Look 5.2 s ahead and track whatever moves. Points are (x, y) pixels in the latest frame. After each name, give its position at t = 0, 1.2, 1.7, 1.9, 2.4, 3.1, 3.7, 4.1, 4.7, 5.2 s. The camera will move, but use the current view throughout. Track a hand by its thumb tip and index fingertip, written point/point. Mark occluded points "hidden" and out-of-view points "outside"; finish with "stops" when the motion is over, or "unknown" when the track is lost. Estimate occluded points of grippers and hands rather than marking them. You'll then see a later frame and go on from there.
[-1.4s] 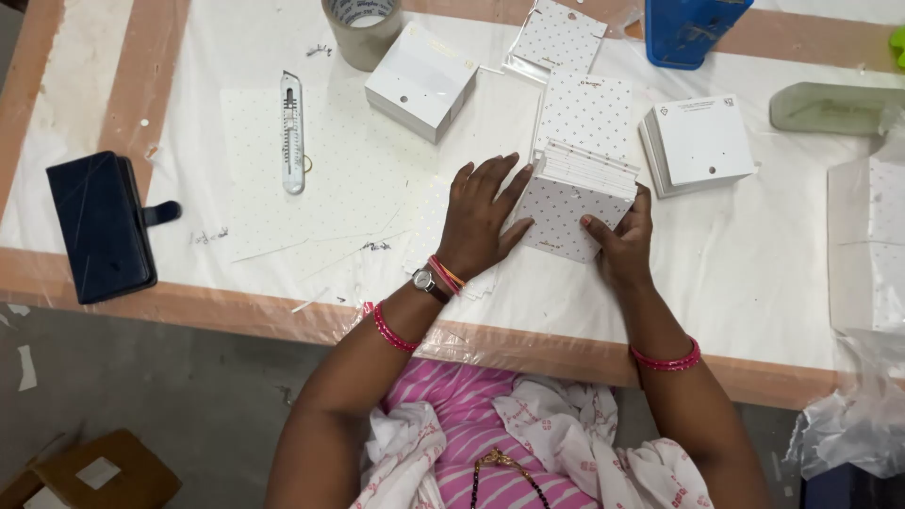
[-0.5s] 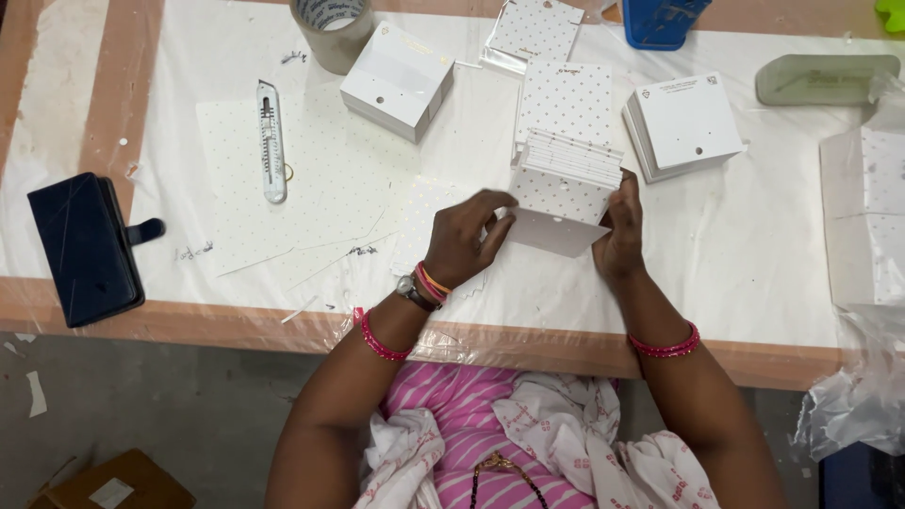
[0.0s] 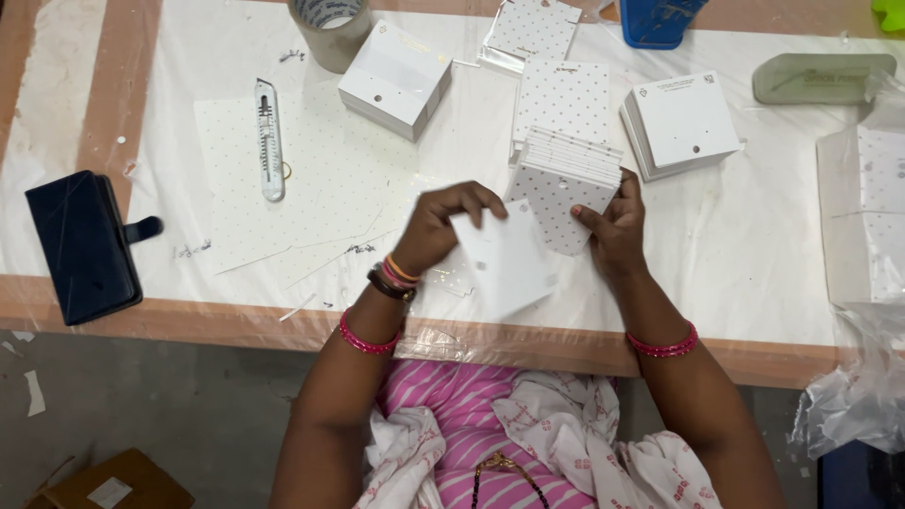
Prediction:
bunch of polka-dot cards: (564, 187) (566, 191) (568, 194) (569, 192) (562, 196) (565, 186) (560, 187) (554, 204) stops
polka-dot card: (505, 259) (416, 220) (416, 220) (416, 220) (416, 220) (416, 220) (416, 220) hidden hidden hidden
polka-dot card: hidden hidden hidden hidden hidden (549, 232) (465, 264) (419, 222) stops
left hand: (487, 226)/(479, 225) (521, 231)/(519, 166) (517, 223)/(520, 165) (523, 229)/(520, 161) (521, 230)/(511, 174) (511, 221)/(512, 202) (462, 205)/(485, 202) (508, 213)/(495, 177) (563, 263)/(502, 179) (565, 267)/(508, 182)
right hand: (574, 209)/(603, 166) (574, 211)/(610, 164) (569, 215)/(596, 172) (566, 214)/(593, 173) (573, 219)/(593, 189) (606, 222)/(595, 189) (562, 220)/(589, 192) (593, 225)/(591, 194) (581, 234)/(581, 195) (585, 240)/(591, 191)

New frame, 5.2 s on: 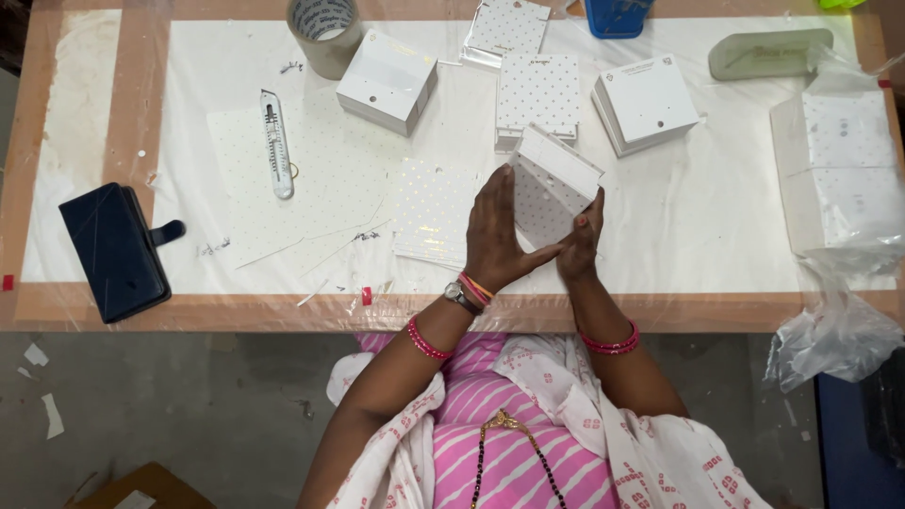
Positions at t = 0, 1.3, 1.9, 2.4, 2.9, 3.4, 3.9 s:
bunch of polka-dot cards: (553, 184) (549, 185) (553, 186) (569, 184) stops
polka-dot card: hidden (482, 203) (446, 206) (439, 208) (439, 208) (439, 208) hidden
left hand: (564, 247)/(505, 170) (476, 201)/(490, 164) (464, 225)/(412, 175) (567, 249)/(520, 169) (567, 245)/(521, 167) (562, 247)/(520, 170) (408, 212)/(491, 180)
right hand: (581, 219)/(583, 175) (540, 212)/(574, 176) (555, 213)/(590, 176) (562, 210)/(593, 181) (626, 202)/(597, 172) (615, 202)/(601, 171) (598, 211)/(603, 173)

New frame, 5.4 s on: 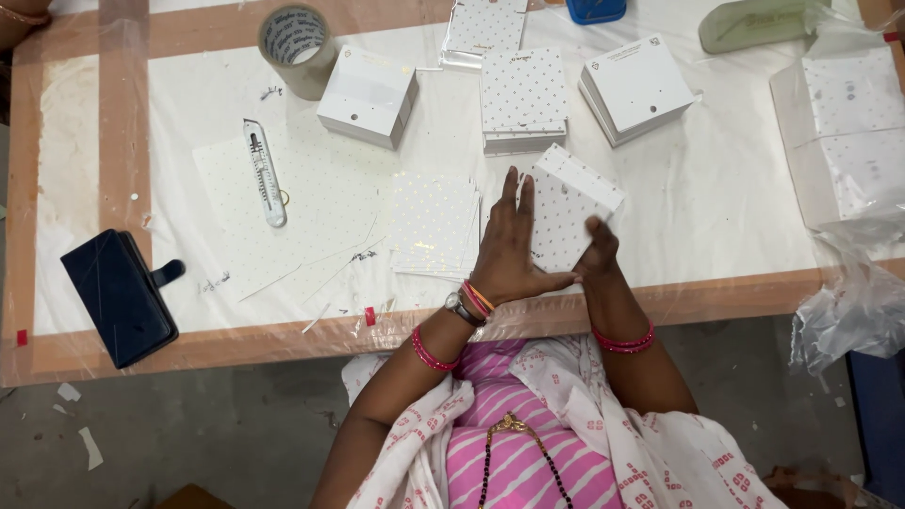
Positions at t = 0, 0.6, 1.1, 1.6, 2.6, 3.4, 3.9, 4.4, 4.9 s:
bunch of polka-dot cards: (570, 206) (563, 210) (562, 209) (565, 208) (564, 209) (562, 211) (562, 213) (549, 213) (559, 207)
polka-dot card: hidden hidden hidden (549, 200) (546, 204) (546, 206) (542, 206) (484, 180) (408, 176)
left hand: (576, 278)/(522, 175) (578, 274)/(525, 183) (577, 265)/(527, 185) (556, 247)/(526, 190) (557, 252)/(526, 186) (563, 248)/(528, 187) (556, 243)/(526, 189) (465, 201)/(476, 182) (372, 192)/(377, 175)
right hand: (593, 219)/(552, 179) (616, 186)/(550, 167) (618, 185)/(554, 167) (581, 196)/(550, 178) (579, 210)/(553, 181) (568, 218)/(554, 187) (562, 224)/(556, 193) (578, 215)/(553, 186) (596, 207)/(568, 180)

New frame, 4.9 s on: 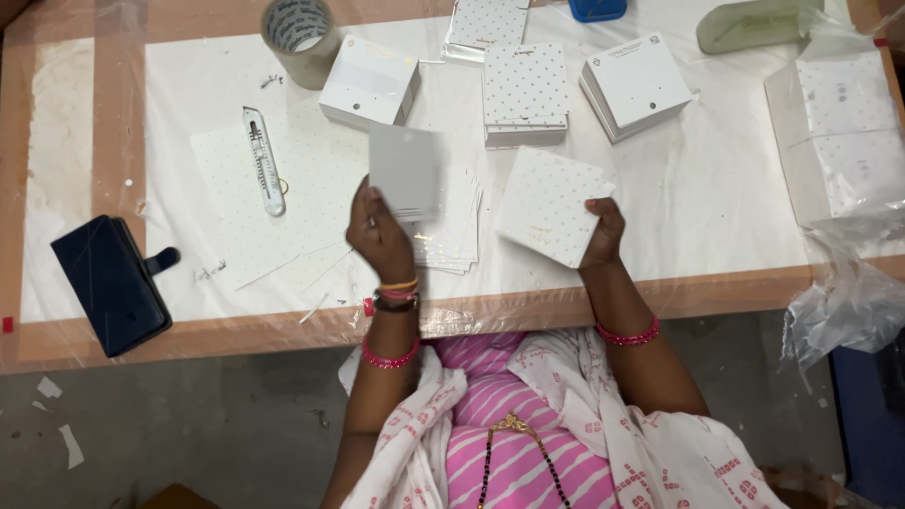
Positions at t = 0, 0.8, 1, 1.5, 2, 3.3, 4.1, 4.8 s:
bunch of polka-dot cards: (554, 205) (672, 177) (580, 204) (503, 216) (542, 188) (541, 198) (560, 202) (550, 199)
polka-dot card: hidden hidden hidden hidden hidden (532, 209) (372, 242) (391, 210)
left hand: (369, 189)/(373, 171) (575, 336)/(582, 284) (556, 297)/(581, 299) (532, 307)/(553, 271) (502, 234)/(480, 196) (502, 207)/(478, 186) (411, 228)/(416, 231) (397, 210)/(383, 189)
right hand: (591, 204)/(563, 177) (717, 204)/(701, 156) (640, 217)/(606, 168) (559, 225)/(520, 192) (584, 190)/(557, 164) (566, 208)/(563, 188) (552, 235)/(564, 215) (552, 227)/(566, 201)

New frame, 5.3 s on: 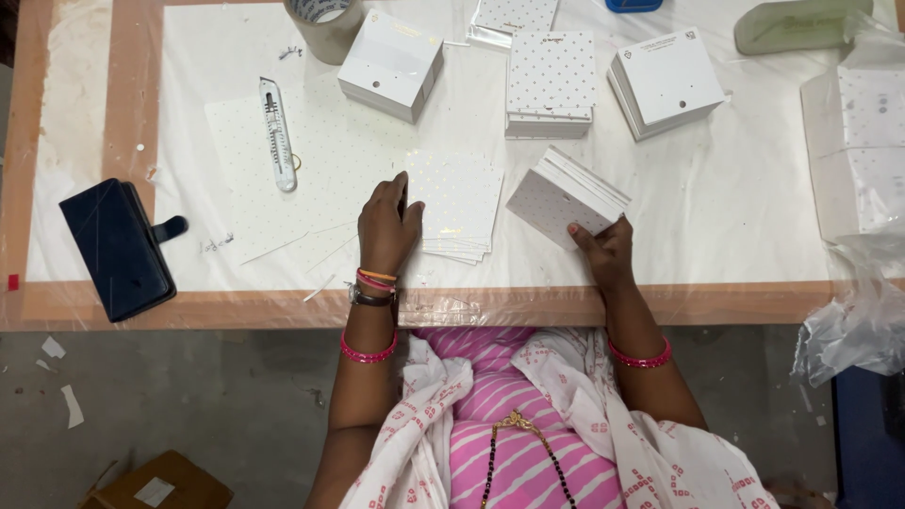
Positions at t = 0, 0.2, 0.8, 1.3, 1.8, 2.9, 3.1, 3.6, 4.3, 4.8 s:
polka-dot card: hidden hidden hidden hidden hidden (472, 276) (382, 274) (412, 225) (421, 216) (423, 207)
left hand: (419, 206)/(401, 175) (427, 206)/(407, 172) (518, 224)/(512, 166) (519, 227)/(514, 171) (526, 223)/(517, 166) (482, 226)/(480, 228) (413, 193)/(427, 197) (413, 161)/(417, 167) (430, 179)/(404, 157) (434, 182)/(403, 150)
right hand: (572, 227)/(580, 206) (561, 226)/(572, 203) (564, 236)/(575, 206) (601, 234)/(581, 194) (614, 231)/(586, 194) (575, 228)/(585, 193) (574, 226)/(585, 197) (572, 220)/(581, 190) stops

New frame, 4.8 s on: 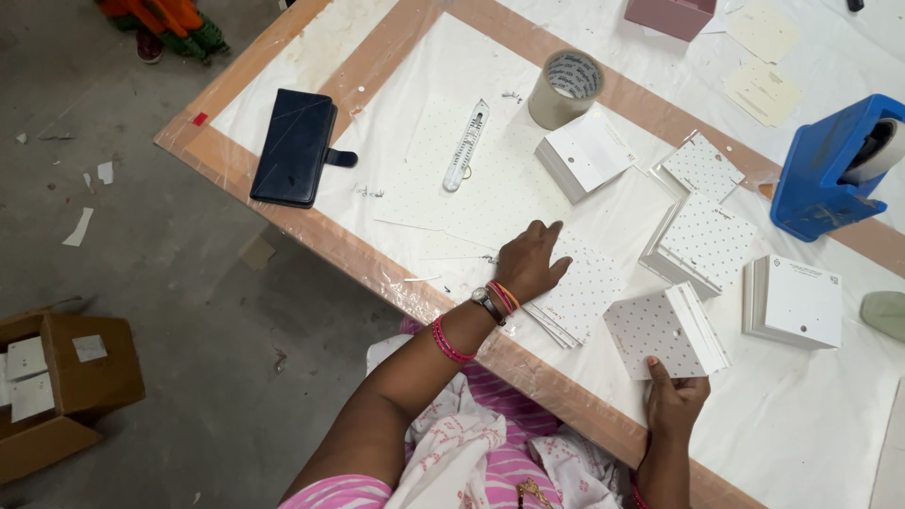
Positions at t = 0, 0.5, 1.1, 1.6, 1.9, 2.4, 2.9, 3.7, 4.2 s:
bunch of polka-dot cards: (665, 332) (662, 332) (659, 332) (655, 340) (654, 345) stops
stack of plain white cards: (795, 301) (795, 301) (795, 301) (795, 301) (800, 297) (803, 300) (800, 311) (818, 308) (818, 308)
left hand: (567, 261)/(557, 223) (573, 254)/(565, 216) (620, 326)/(664, 271) (626, 332)/(645, 299) (622, 335)/(642, 301) (621, 342)/(638, 307) stops
right hand: (654, 360)/(674, 342) (648, 360)/(668, 349) (637, 360)/(657, 345) (786, 333)/(827, 328) (808, 250)/(855, 256) (804, 252)/(839, 273) (791, 262)/(828, 275) (679, 213)/(719, 207) (669, 220)/(715, 213)

